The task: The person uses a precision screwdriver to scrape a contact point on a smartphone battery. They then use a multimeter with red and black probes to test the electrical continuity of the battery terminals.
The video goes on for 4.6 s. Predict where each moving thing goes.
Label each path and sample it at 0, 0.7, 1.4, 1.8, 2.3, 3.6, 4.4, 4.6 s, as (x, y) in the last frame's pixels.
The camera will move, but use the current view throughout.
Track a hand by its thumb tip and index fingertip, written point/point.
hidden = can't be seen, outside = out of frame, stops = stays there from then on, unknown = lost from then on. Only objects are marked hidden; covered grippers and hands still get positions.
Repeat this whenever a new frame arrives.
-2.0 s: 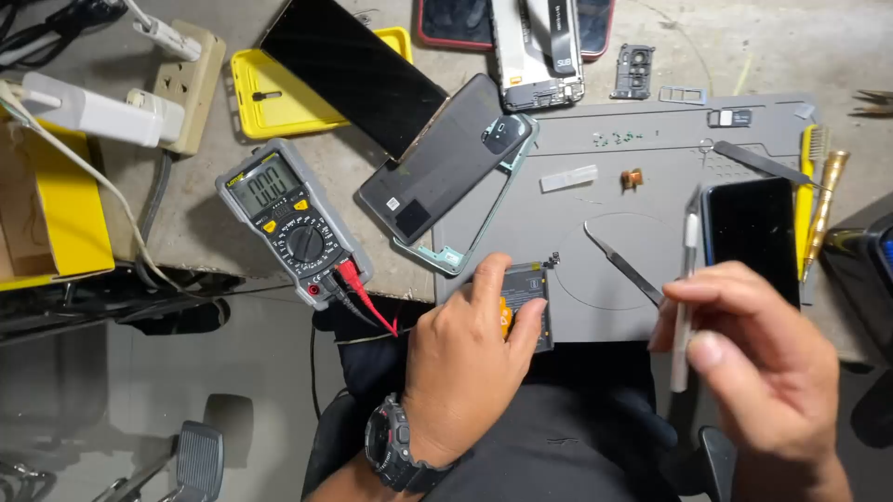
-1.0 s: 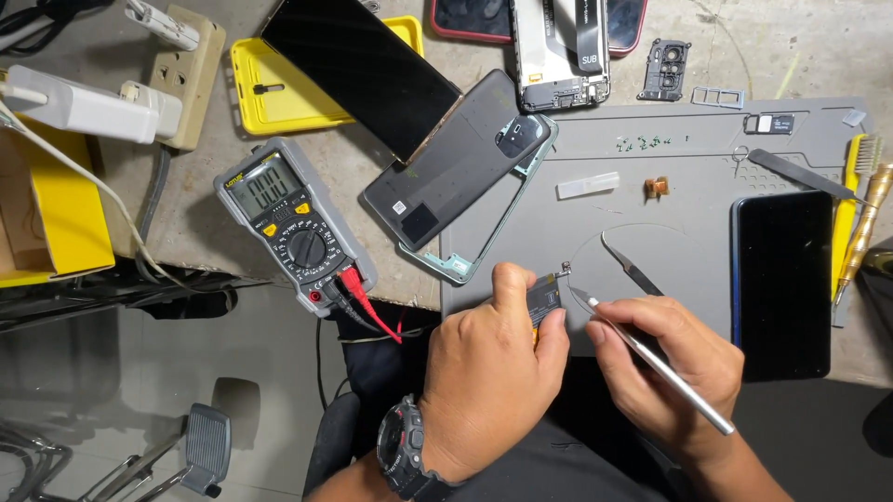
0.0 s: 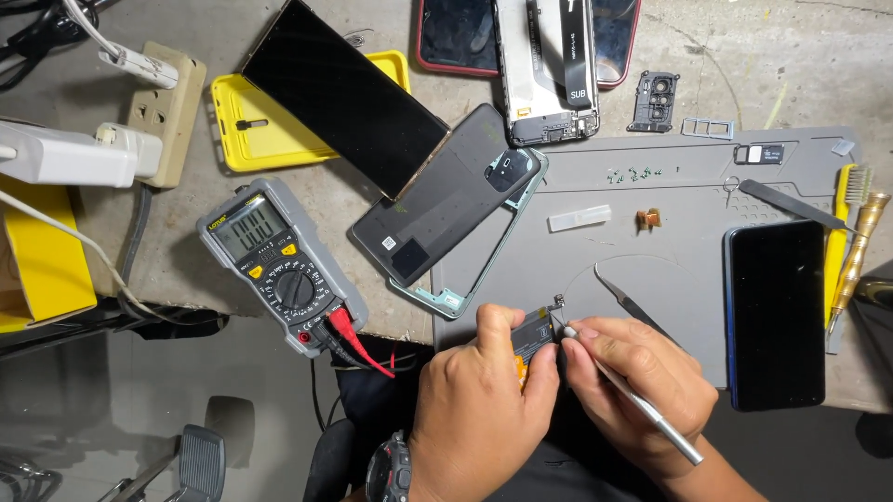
black and orange phone battery: (532, 339) (534, 338) (530, 339) (530, 339) (530, 340) (529, 342) (530, 342) (558, 338)
silver precision blade tool: (628, 392) (634, 387) (641, 378) (642, 371) (646, 364) (645, 365) (683, 352) (735, 394)
left hand: (548, 349)/(516, 316) (550, 350)/(519, 315) (548, 349)/(516, 316) (547, 349)/(516, 316) (548, 347)/(515, 316) (547, 349)/(514, 317) (544, 349)/(530, 313) (556, 361)/(568, 335)
right hand: (570, 344)/(583, 344) (574, 343)/(589, 345) (578, 337)/(589, 339) (578, 333)/(589, 334) (579, 330)/(592, 334) (578, 330)/(591, 333) (616, 334)/(631, 329) (663, 365)/(669, 357)

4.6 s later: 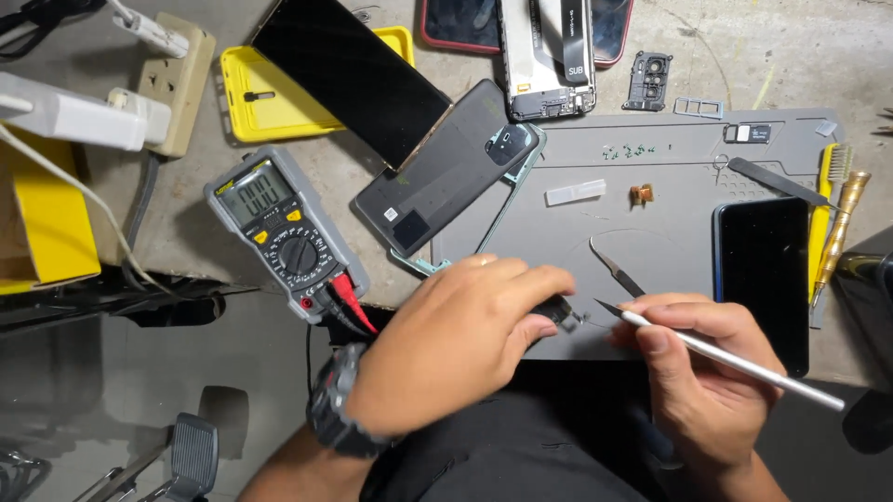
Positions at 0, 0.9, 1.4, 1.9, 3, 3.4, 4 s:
black and orange phone battery: (553, 308) (558, 279) (561, 265) (541, 253) stops
silver precision blade tool: (720, 356) (663, 329) (666, 310) (661, 325) (629, 334) (647, 351) (691, 369)
black curved tweezers: (625, 280) (629, 283) (628, 285) hidden (590, 304) (595, 306) (603, 303)
left hand: (551, 326)/(562, 301) (544, 304)/(571, 268) (536, 289)/(568, 254) (527, 307)/(556, 283) (552, 329)/(575, 307) stops
right hand: (653, 331)/(659, 323) (634, 302)/(635, 288) (641, 304)/(644, 277) (640, 305)/(639, 303) (598, 310)/(602, 305) (607, 330)/(614, 308) (610, 329)/(622, 313)

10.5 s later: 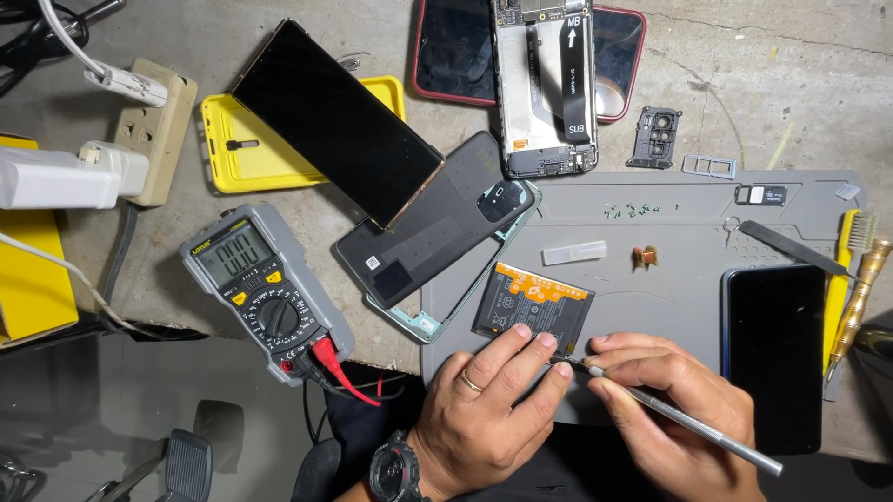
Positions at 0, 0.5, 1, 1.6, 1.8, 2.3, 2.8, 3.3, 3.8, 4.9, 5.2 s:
silver precision blade tool: (675, 416) (676, 414) (674, 414) (675, 413) (675, 413) (676, 412) (677, 411) (678, 411) (677, 411) (675, 409) (695, 408)
right hand: (596, 386)/(606, 383) (595, 385)/(605, 382) (596, 386)/(603, 383) (597, 387)/(606, 383) (597, 387)/(607, 384) (598, 388)/(606, 383) (598, 386)/(607, 383) (597, 386)/(608, 380) (597, 388)/(607, 380) (600, 385)/(610, 379) (612, 380)/(627, 378)

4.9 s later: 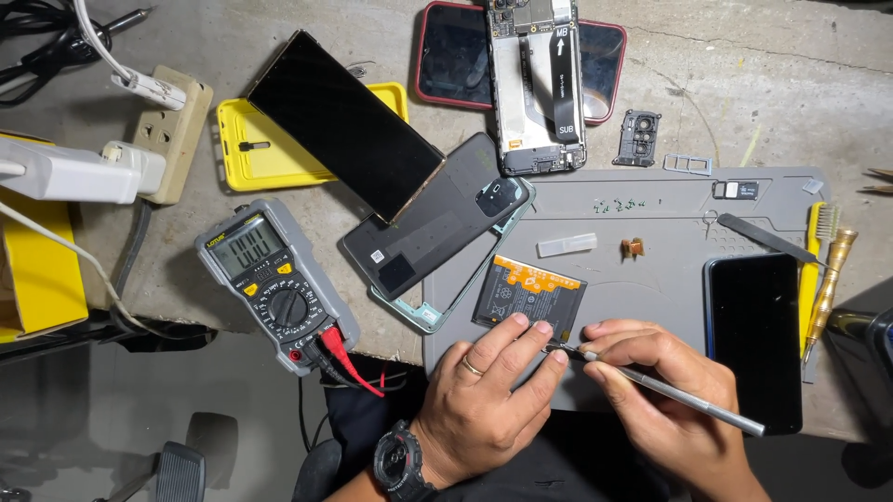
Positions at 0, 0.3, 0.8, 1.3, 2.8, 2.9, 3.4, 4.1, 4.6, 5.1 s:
silver precision blade tool: (663, 389) (680, 385) (710, 400) (659, 296) (651, 299) stops
red multimeter probe with lead: hidden hidden hidden hidden (491, 432) (486, 436) (494, 487) (474, 463) (567, 456) (583, 473)
black multimeter probe with lead: hidden hidden hidden hidden (477, 421) (498, 451) (458, 473) outside outside (544, 497)
left hand: (548, 381)/(563, 355) (547, 381)/(563, 357) (541, 383)/(566, 366) (518, 418)/(530, 393) outside/(465, 435) outside/(494, 459) outside/(427, 499) outside outside/(596, 469) outside/(571, 455)
right hand: (592, 370)/(602, 364) (604, 365)/(618, 362) (663, 357)/(669, 337) (713, 338)/(649, 258) (492, 459)/(492, 465) (496, 486)/(473, 456) outside/(472, 416) outside/(463, 481) (575, 477)/(550, 467) (573, 484)/(567, 480)

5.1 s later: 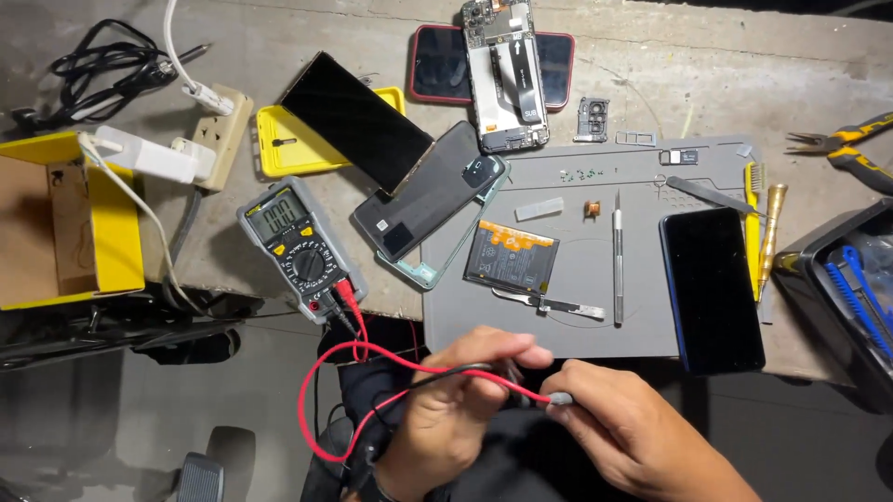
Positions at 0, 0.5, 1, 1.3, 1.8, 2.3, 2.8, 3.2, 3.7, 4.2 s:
red multimeter probe with lead: (561, 399) (555, 381) (637, 336) (618, 328) (610, 330) (609, 331) (607, 331) (607, 332) (612, 340) (605, 334)
black multimeter probe with lead: (508, 370) (487, 379) (483, 298) (497, 305) (496, 308) (499, 310) (516, 318) (523, 325) stops
left hand: (494, 386)/(532, 343) (523, 374)/(545, 361) (510, 303)/(523, 298) (525, 301)/(530, 288) (523, 300)/(528, 286) (523, 300)/(532, 288) (533, 305)/(538, 293) stops
right hand: (552, 407)/(548, 408) (559, 371)/(540, 335) (601, 319)/(598, 302) (584, 314)/(584, 302) (575, 315)/(578, 306) (574, 313)/(580, 305) (572, 311)/(577, 307) (575, 312)/(576, 310) (583, 322)/(583, 316) (573, 315)/(576, 308)

